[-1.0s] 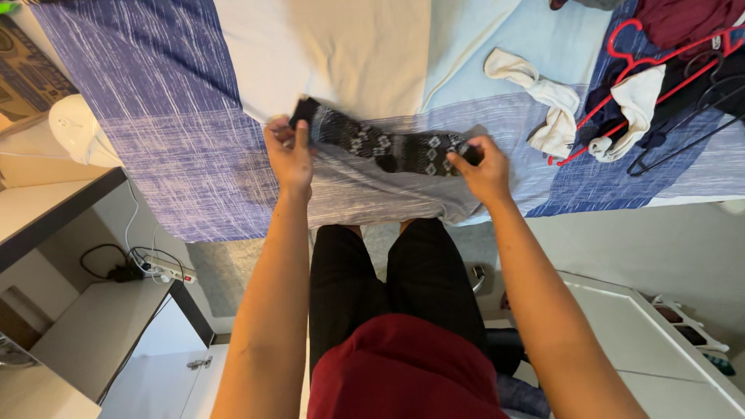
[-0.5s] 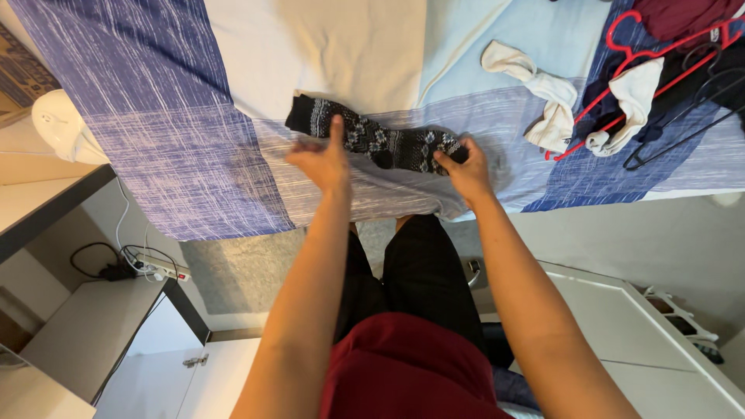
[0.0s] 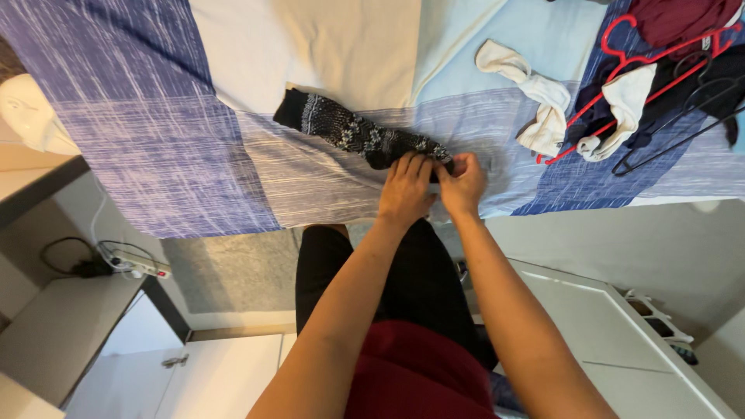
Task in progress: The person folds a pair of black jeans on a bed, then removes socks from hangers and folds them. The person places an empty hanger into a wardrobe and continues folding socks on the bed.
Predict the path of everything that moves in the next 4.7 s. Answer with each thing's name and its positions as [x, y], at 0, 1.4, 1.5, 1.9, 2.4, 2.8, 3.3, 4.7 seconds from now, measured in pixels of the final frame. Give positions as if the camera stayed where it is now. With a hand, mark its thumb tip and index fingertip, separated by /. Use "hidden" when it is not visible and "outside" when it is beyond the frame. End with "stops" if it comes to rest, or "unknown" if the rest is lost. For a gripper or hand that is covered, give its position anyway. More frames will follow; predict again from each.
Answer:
black patterned socks: [363, 137] [351, 118] [350, 119] [349, 124] [349, 123] [347, 120] [339, 107] [337, 113]
left hand: [435, 195]/[434, 160] [417, 160]/[410, 151] [412, 158]/[406, 150] [414, 170]/[403, 162] [406, 168]/[393, 159] [389, 149]/[385, 148] [382, 144]/[374, 132] [356, 128]/[338, 116]
right hand: [437, 163]/[451, 161] [418, 152]/[417, 142] [425, 160]/[415, 146] [402, 150]/[405, 145] [412, 150]/[397, 141] [402, 151]/[389, 140] [385, 132]/[374, 122] [351, 128]/[317, 93]

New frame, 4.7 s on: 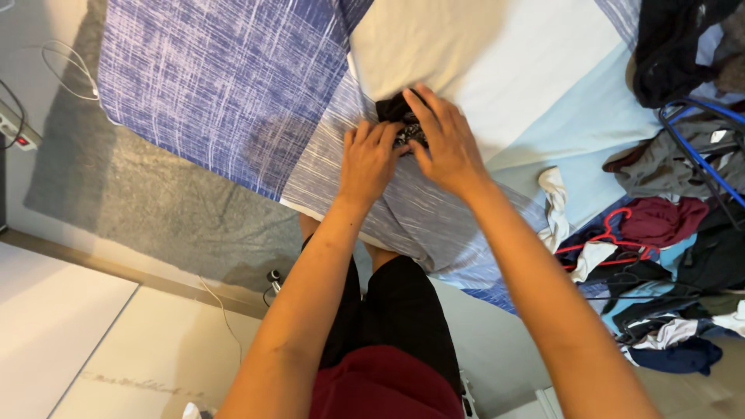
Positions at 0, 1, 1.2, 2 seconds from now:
black patterned socks: [404, 122] [401, 138] [389, 142] [381, 207]
left hand: [406, 144]/[398, 123] [410, 158]/[382, 134] [403, 157]/[383, 155] [388, 220]/[382, 174]
right hand: [409, 145]/[409, 97] [416, 159]/[409, 128] [400, 159]/[404, 132] [429, 232]/[413, 203]

